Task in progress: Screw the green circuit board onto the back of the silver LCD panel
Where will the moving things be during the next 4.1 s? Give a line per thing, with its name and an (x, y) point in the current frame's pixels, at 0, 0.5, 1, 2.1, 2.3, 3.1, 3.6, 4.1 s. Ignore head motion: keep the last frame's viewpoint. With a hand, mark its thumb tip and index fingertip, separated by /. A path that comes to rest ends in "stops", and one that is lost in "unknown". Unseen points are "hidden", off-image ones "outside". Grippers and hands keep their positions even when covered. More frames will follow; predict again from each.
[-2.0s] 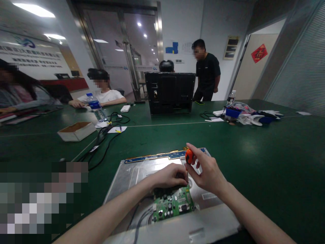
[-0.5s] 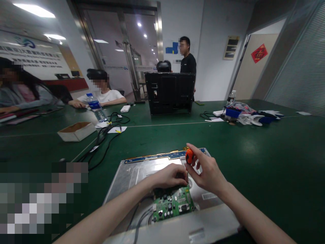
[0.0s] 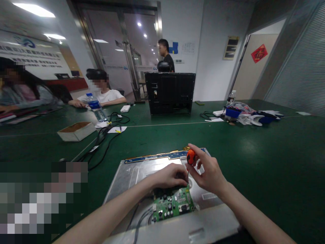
orange-handled screwdriver: (191, 159) (195, 157) (194, 157) (200, 161) (199, 164) (201, 170) (200, 172) (199, 173)
left hand: (188, 187)/(186, 185) (176, 157)/(175, 159) (155, 176)/(155, 174) (187, 210)/(194, 210) (188, 209)/(193, 210) (191, 229)/(195, 217) (194, 232)/(195, 216) (192, 232)/(194, 215)
right hand: (189, 163)/(188, 146) (193, 160)/(194, 143) (192, 160)/(192, 144) (197, 164)/(198, 147) (197, 166)/(197, 151) (194, 169)/(197, 156) (194, 173)/(195, 158) (193, 173)/(194, 159)

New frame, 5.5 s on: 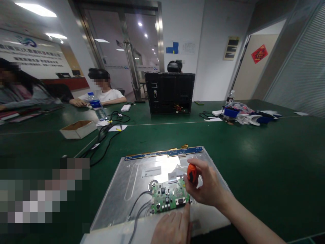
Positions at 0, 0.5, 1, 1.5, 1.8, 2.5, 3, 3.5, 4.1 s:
orange-handled screwdriver: (192, 176) (193, 179) (193, 181) (193, 182) (193, 182) (193, 179) (196, 182) (194, 180) (193, 179)
right hand: (187, 177)/(187, 163) (188, 177)/(186, 167) (189, 179)/(186, 169) (189, 179)/(186, 169) (190, 179)/(186, 169) (191, 185)/(186, 171) (188, 180)/(189, 174) (195, 183)/(186, 171) (196, 183)/(187, 169)

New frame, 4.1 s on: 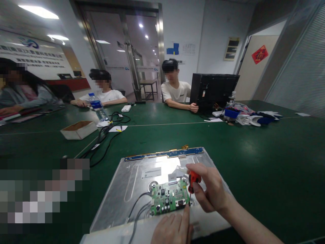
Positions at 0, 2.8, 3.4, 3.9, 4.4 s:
right hand: (197, 185)/(187, 171) (190, 181)/(187, 171) (195, 186)/(186, 170) (189, 180)/(185, 171) (192, 182)/(186, 170)

